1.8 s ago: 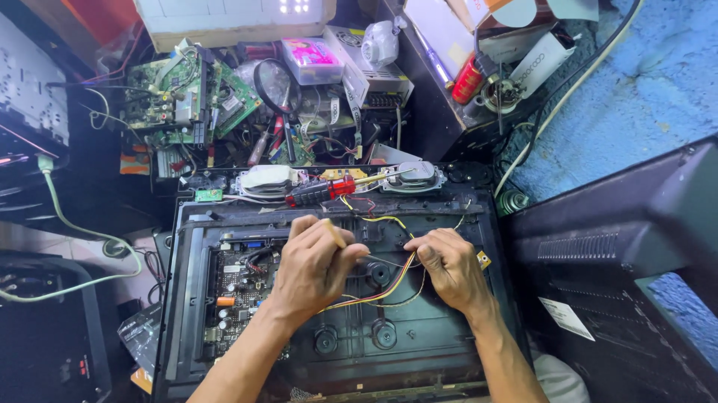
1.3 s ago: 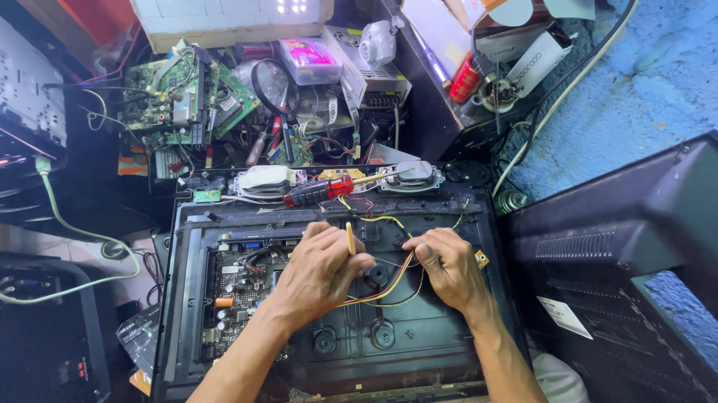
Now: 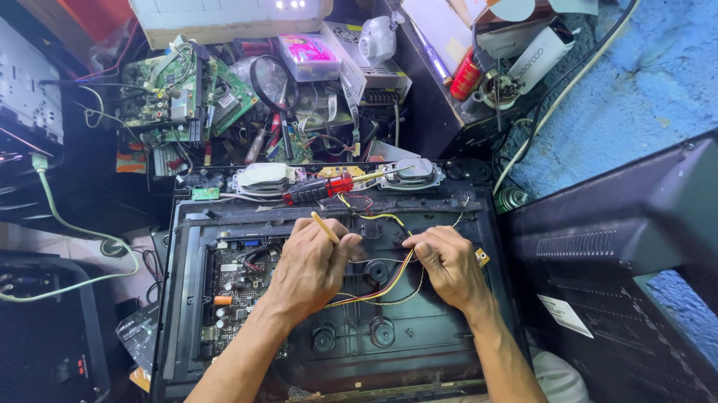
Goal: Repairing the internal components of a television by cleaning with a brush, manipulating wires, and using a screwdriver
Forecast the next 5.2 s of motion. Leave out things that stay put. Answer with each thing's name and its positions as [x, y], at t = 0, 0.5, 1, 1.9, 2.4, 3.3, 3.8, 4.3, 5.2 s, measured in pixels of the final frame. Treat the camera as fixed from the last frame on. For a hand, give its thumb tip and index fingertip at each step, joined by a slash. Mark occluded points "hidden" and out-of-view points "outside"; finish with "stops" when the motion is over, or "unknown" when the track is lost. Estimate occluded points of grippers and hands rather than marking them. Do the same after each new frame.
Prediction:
wooden-handled brush: [333, 237] [336, 238] [328, 234] [319, 208] [356, 244] [370, 240] stops
narrow button circuit board: [480, 257] [480, 257] [480, 257] [450, 291] [465, 282] [480, 266] [488, 266] [477, 280] [485, 239]
yellow and red wire bundle: [404, 265] [404, 267] [406, 264] [402, 266] [402, 266] [407, 230] [414, 233] [396, 219] [396, 220]
left hand: [357, 236]/[349, 253] [370, 248]/[353, 252] [360, 244]/[344, 254] [336, 214]/[327, 188] [349, 219]/[330, 233] [473, 284]/[457, 266] [475, 278]/[463, 275] [454, 258]/[459, 242] [453, 255]/[461, 242]
right hand: [420, 244]/[402, 248] [417, 246]/[401, 248] [420, 246]/[404, 245] [437, 228]/[425, 222] [492, 210]/[480, 204] [506, 279]/[513, 261] [489, 283]/[489, 257] [440, 307]/[493, 247] [482, 247]/[482, 236]

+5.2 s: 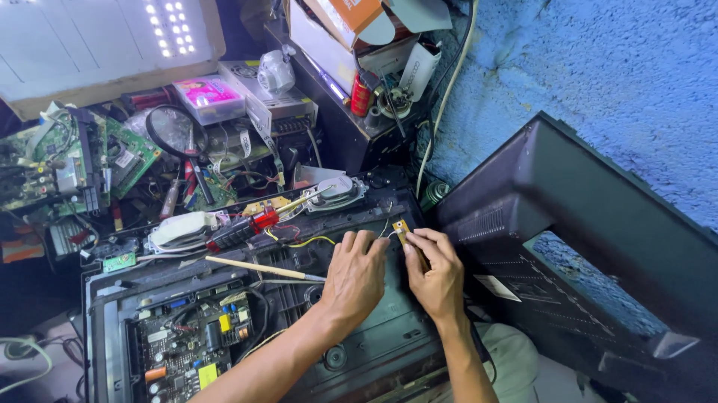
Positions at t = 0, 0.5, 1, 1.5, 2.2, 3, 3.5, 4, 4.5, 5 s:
narrow button circuit board: [405, 237] [402, 246] [407, 246] [407, 246] [409, 250] [408, 243] [408, 243] [402, 253] stops
left hand: [383, 258]/[389, 244] [393, 252]/[396, 233] [399, 238]/[399, 223] [385, 239]/[376, 227] [381, 236]/[384, 223] [382, 237]/[393, 216] [387, 239]/[392, 217] [386, 236]/[384, 230] [388, 237]/[385, 230] [387, 243]/[385, 230]
right hand: [406, 245]/[405, 235] [421, 245]/[409, 227] [421, 242]/[416, 231] [406, 255]/[416, 246] [405, 252]/[413, 252] [404, 247]/[413, 246] [402, 247]/[413, 245] [398, 255]/[407, 256] [422, 240]/[397, 218] [419, 237]/[394, 218]

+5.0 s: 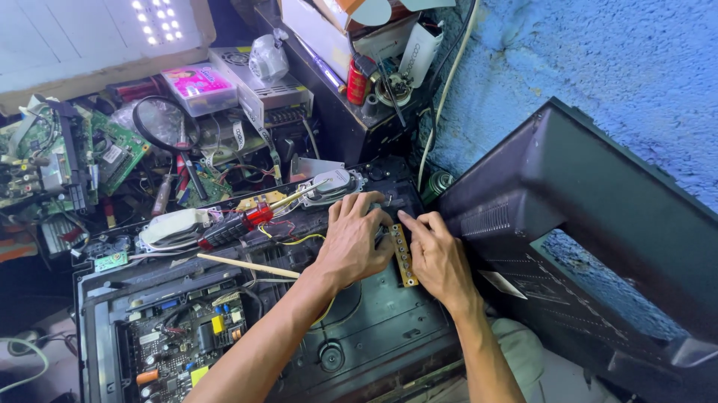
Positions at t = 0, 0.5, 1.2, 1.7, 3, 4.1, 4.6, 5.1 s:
narrow button circuit board: [403, 255] [406, 247] [404, 242] [404, 237] [407, 241] [407, 242] [407, 244] [401, 231]
left hand: [388, 241]/[386, 228] [388, 233]/[387, 223] [390, 234]/[390, 218] [388, 231]/[391, 215] [415, 281]/[392, 215] [410, 278]/[392, 212] [390, 232]/[384, 223] [390, 227]/[384, 223]
right hand: [422, 235]/[396, 215] [398, 262]/[405, 217] [401, 248]/[397, 211] [399, 250]/[398, 214] [411, 226]/[402, 213] [403, 215]/[401, 209] [403, 215]/[401, 210] [401, 241]/[398, 213]

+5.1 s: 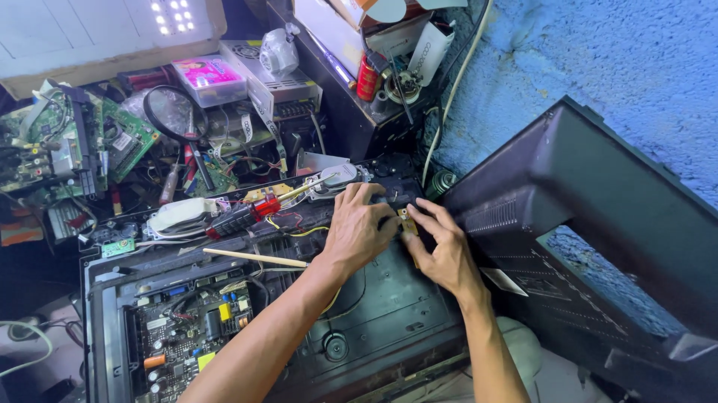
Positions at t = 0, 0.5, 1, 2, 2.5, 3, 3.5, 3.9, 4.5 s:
red and black screwdriver: [265, 207] [265, 207] [265, 207] [265, 207] [265, 207] [265, 207] [265, 207] [265, 207] [288, 183]
left hand: [398, 223]/[392, 218] [400, 224]/[392, 219] [397, 225]/[396, 211] [397, 226]/[397, 215] [402, 231]/[397, 211] [406, 236]/[396, 208] [405, 235]/[396, 207] [401, 227]/[398, 209] [311, 193]/[298, 176]
right hand: [408, 236]/[406, 209] [408, 242]/[404, 212] [409, 241]/[406, 209] [407, 234]/[406, 209] [420, 233]/[409, 209] [423, 272]/[430, 257] [419, 276]/[421, 262] [419, 277]/[421, 262] [413, 271]/[416, 264]

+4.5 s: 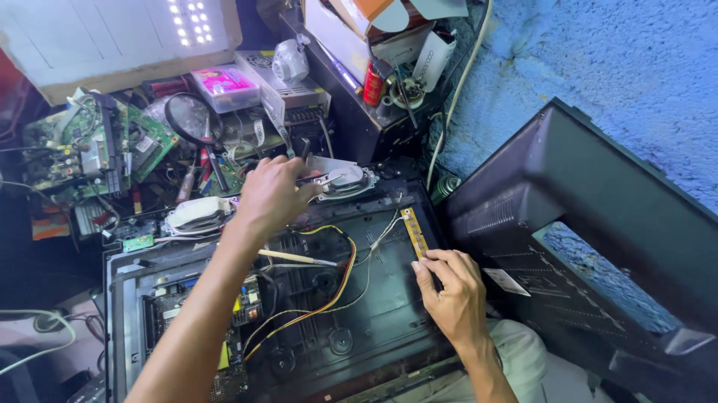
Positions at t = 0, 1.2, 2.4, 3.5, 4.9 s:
red and black screwdriver: [298, 182] [291, 211] [301, 173] [318, 214] [316, 219]
narrow button circuit board: [415, 234] [397, 233] stops
left hand: [320, 192]/[308, 176] [285, 218]/[283, 191] [296, 181]/[279, 155] [304, 187]/[292, 180] [308, 188]/[295, 185]
right hand: [417, 266]/[421, 260] [333, 188]/[327, 172] [341, 175]/[332, 160] [372, 206]/[362, 199] [353, 259]/[358, 257]

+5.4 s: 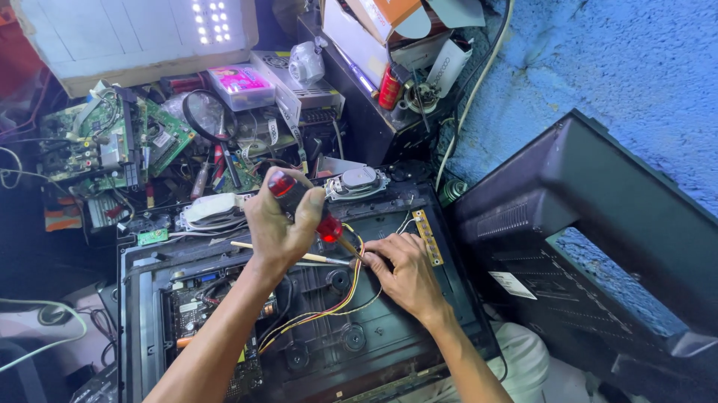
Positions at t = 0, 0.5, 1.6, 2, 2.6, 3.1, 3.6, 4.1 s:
red and black screwdriver: [328, 227] [331, 235] [318, 216] [318, 212] [317, 203] [323, 201] [327, 199] [330, 199]
left hand: [321, 189]/[313, 189] [330, 200]/[319, 194] [294, 174]/[294, 177] [286, 175]/[288, 175] [266, 171]/[272, 173] [277, 172]/[279, 173] [285, 170]/[290, 170] [290, 172]/[292, 170]
right hand: [366, 255]/[361, 250] [372, 259]/[362, 250] [378, 258]/[370, 253] [390, 248]/[381, 240] [400, 231]/[396, 223] [403, 232]/[399, 223] stops

